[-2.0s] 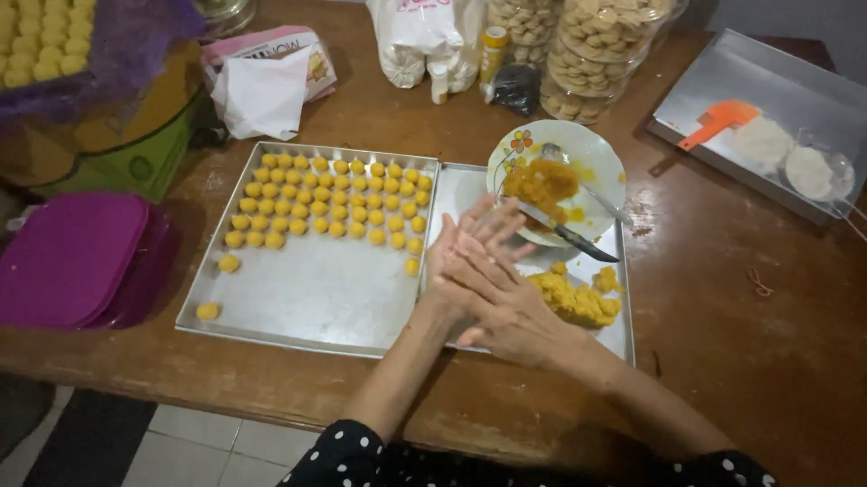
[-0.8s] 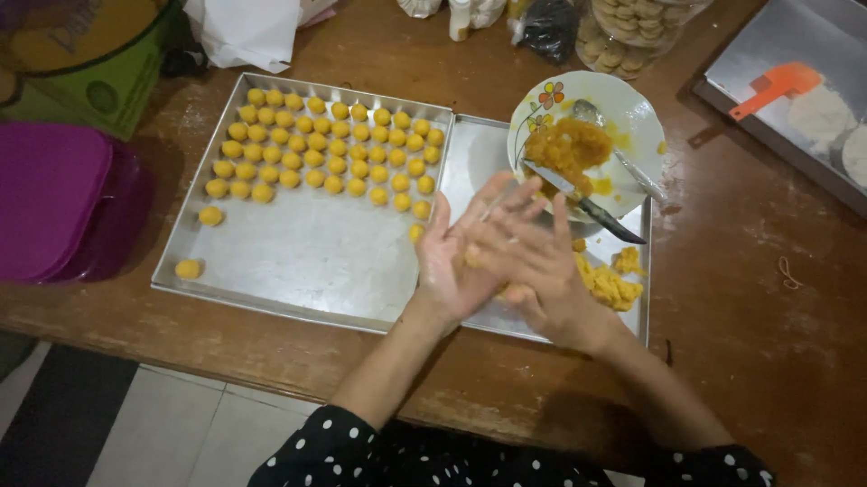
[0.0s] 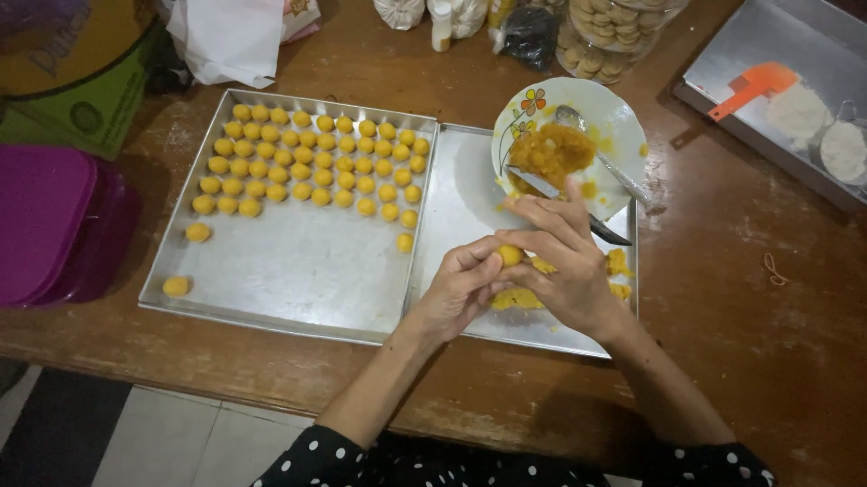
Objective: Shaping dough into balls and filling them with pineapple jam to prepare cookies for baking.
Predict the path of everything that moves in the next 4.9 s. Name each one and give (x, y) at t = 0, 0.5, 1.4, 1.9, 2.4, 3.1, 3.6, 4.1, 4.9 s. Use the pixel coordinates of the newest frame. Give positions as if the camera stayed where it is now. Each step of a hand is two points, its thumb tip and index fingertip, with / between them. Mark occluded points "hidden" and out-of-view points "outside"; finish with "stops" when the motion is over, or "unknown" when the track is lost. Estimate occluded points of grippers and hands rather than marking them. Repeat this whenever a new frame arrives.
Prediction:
yellow dough ball: (509, 254) (508, 254) (504, 247) (463, 256) (456, 272) (445, 296) (498, 260) (503, 264) (495, 261)
left hand: (500, 255)/(520, 243) (506, 249)/(532, 239) (494, 251)/(507, 216) (421, 212)/(476, 180) (411, 211)/(488, 185) (402, 210)/(464, 182) (486, 244)/(512, 241) (479, 242)/(523, 265) (404, 212)/(466, 185)
right hand: (491, 272)/(497, 234) (492, 281)/(499, 222) (484, 289)/(501, 205) (462, 339)/(449, 273) (444, 342)/(428, 268) (497, 369)/(443, 311) (479, 281)/(487, 230) (485, 286)/(493, 246) (471, 379)/(435, 313)

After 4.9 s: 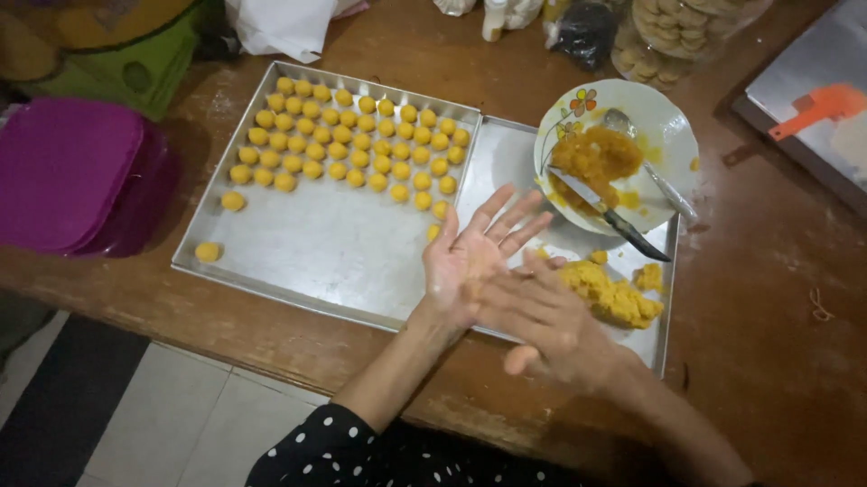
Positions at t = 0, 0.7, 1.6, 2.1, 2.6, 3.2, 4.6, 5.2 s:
yellow dough ball: (533, 263) (527, 260) (417, 214) (408, 224) stops
left hand: (444, 203)/(511, 182) (515, 235)/(549, 228) (537, 325)/(566, 322) (538, 327)/(569, 318) (525, 296)/(547, 295) (565, 257)/(576, 230) (553, 260)/(568, 244) (571, 282)/(573, 237)
right hand: (500, 381)/(467, 309) (509, 277)/(520, 232) (422, 226)/(406, 210) (425, 231)/(406, 230) (484, 215)/(476, 215) (553, 304)/(557, 281) (567, 273)/(568, 265) (568, 266)/(562, 260)

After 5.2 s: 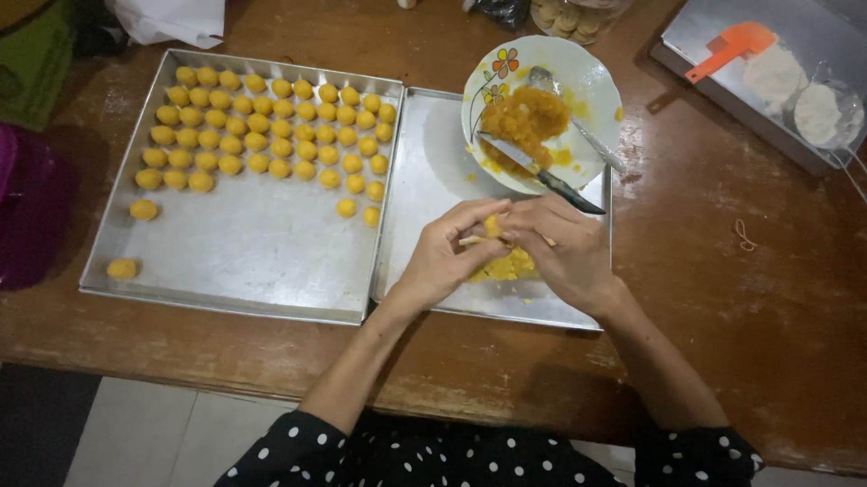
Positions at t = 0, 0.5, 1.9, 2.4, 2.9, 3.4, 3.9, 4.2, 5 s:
small yellow dough piece: (492, 226) (469, 212) (467, 207) (486, 229) (482, 230) (485, 225) (488, 226) (488, 225) (477, 216)
left hand: (508, 245)/(505, 199) (477, 218)/(485, 193) (470, 212)/(476, 182) (485, 227)/(502, 191) (486, 232)/(501, 202) (482, 228)/(497, 189) (482, 223)/(500, 186) (482, 227)/(492, 184) (476, 221)/(490, 182)
right hand: (503, 229)/(495, 224) (507, 233)/(503, 230) (506, 232)/(504, 215) (492, 227)/(483, 219) (492, 224)/(495, 231) (494, 221)/(489, 214) (495, 223)/(489, 218) (493, 223)/(494, 212) (486, 212)/(479, 199)

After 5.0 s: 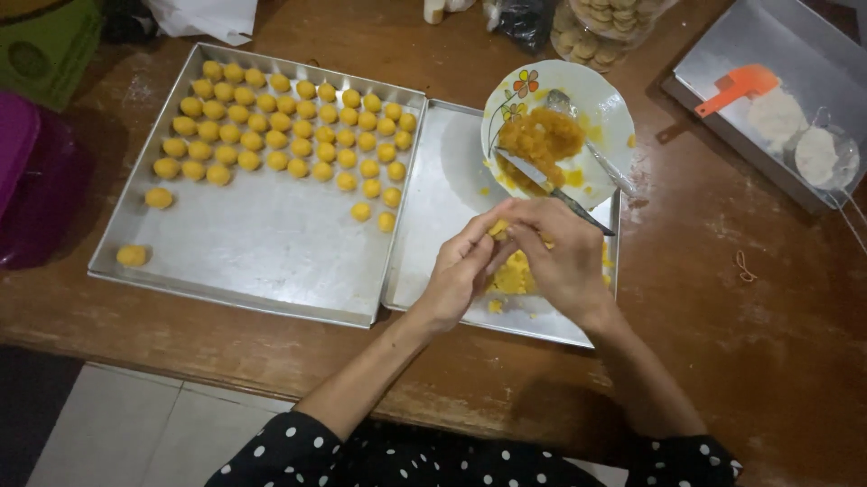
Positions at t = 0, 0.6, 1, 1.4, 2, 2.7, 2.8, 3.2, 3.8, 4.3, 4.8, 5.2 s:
small yellow dough piece: (497, 229) (503, 237) (506, 237) (509, 233) (500, 221) (492, 216) (492, 215) (490, 214) (481, 206) stops
black-handled knife: (550, 188) (550, 188) (550, 188) (550, 188) (551, 190) (551, 189) (555, 185) (556, 177) (568, 187) (569, 181) (558, 194) (552, 201)
left hand: (496, 234)/(511, 197) (502, 250)/(508, 200) (497, 241)/(516, 207) (505, 245)/(517, 210) (481, 226)/(497, 201) (475, 221)/(487, 201) (474, 220)/(486, 200) (473, 219)/(484, 198) (464, 212)/(474, 191) stops
right hand: (506, 226)/(501, 213) (505, 229)/(502, 227) (517, 229)/(511, 228) (519, 234)/(516, 214) (563, 216)/(568, 202) (578, 216)/(566, 190) (586, 210)/(569, 186) (572, 193)/(571, 178) (590, 203)/(581, 196) (605, 197)/(589, 193) (588, 206)/(575, 203) (576, 211)/(566, 216)

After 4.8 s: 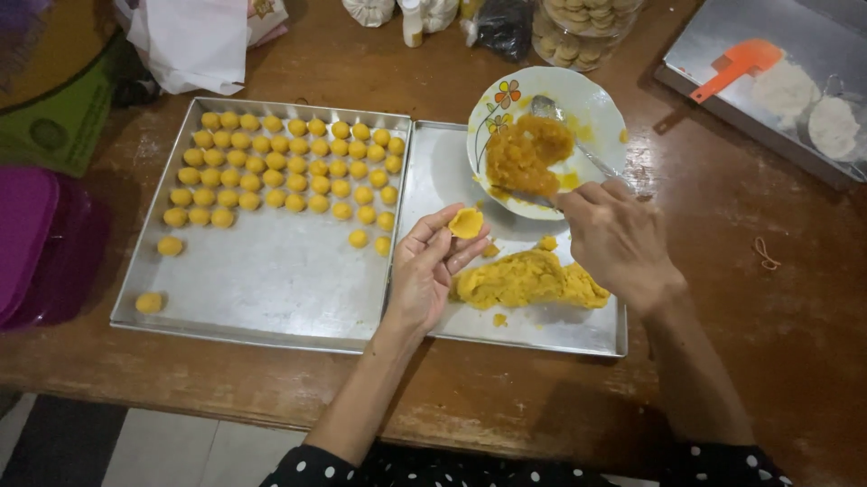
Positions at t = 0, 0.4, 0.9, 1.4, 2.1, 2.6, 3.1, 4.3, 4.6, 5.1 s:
small yellow dough piece: (466, 223) (468, 222) (464, 218) (464, 216) (455, 214) (431, 206) (417, 217) (396, 212) (390, 211) (378, 207)
black-handled knife: (549, 202) (544, 209) (556, 217) (557, 216) (540, 209) (539, 222) (510, 215) (469, 236) (467, 234) (477, 232)
dab of pineapple jam: (497, 192) (492, 195) (496, 201) (480, 199) (456, 197) (456, 197) (456, 197) hidden hidden (412, 223)
left hand: (448, 229)/(458, 207) (449, 230)/(458, 208) (450, 228)/(458, 203) (451, 229)/(456, 202) (444, 230)/(447, 200) (420, 219)/(421, 188) (407, 232)/(406, 200) (387, 225)/(384, 194) (382, 224)/(378, 195) (370, 225)/(362, 195)
right hand: (576, 212)/(563, 210) (565, 218)/(556, 224) (579, 224)/(565, 228) (576, 224)/(566, 228) (557, 220)/(546, 200) (561, 236)/(544, 220) (540, 230)/(526, 230) (492, 237)/(480, 238) (483, 234)/(464, 231) (496, 230)/(474, 219)

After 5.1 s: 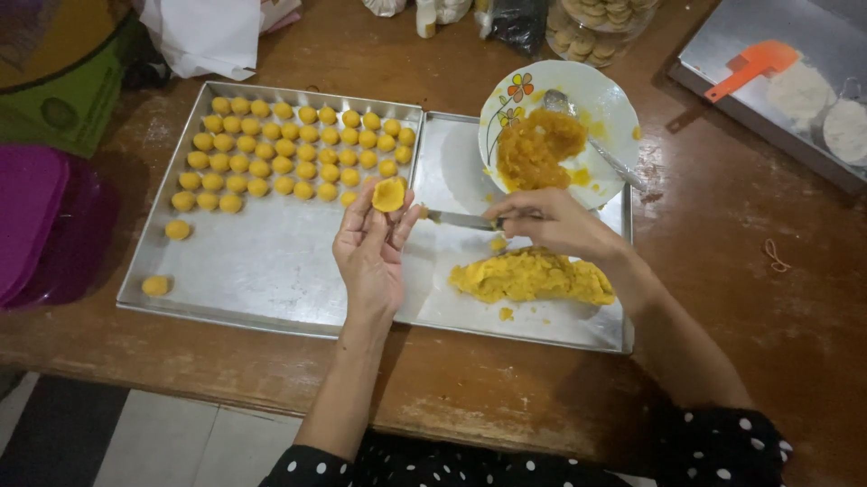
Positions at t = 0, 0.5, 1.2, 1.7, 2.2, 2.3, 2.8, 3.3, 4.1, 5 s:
small yellow dough piece: (389, 195) (455, 212) (456, 205) (482, 231) (489, 243) (488, 242) (489, 249) (475, 243) (478, 244) (486, 249)
black-handled knife: (488, 223) (537, 223) (568, 196) (556, 180) (565, 188) stops
dab of pineapple jam: (423, 212) (459, 206) (457, 205) (481, 230) (489, 242) (488, 240) hidden hidden hidden hidden
left hand: (380, 213)/(373, 183) (445, 227)/(444, 197) (451, 222)/(447, 191) (472, 244)/(470, 211) (477, 251)/(476, 218) (479, 247)/(481, 216) (489, 255)/(494, 227) (463, 242)/(478, 224) (474, 253)/(476, 223) (486, 255)/(486, 228)
right hand: (506, 222)/(484, 211) (551, 233)/(536, 213) (591, 211)/(584, 206) (567, 203)/(553, 196) (489, 268)/(486, 233) (503, 255)/(493, 230) (493, 256)/(491, 238) (507, 271)/(514, 276) (515, 264)/(511, 273) (510, 259)/(504, 247)

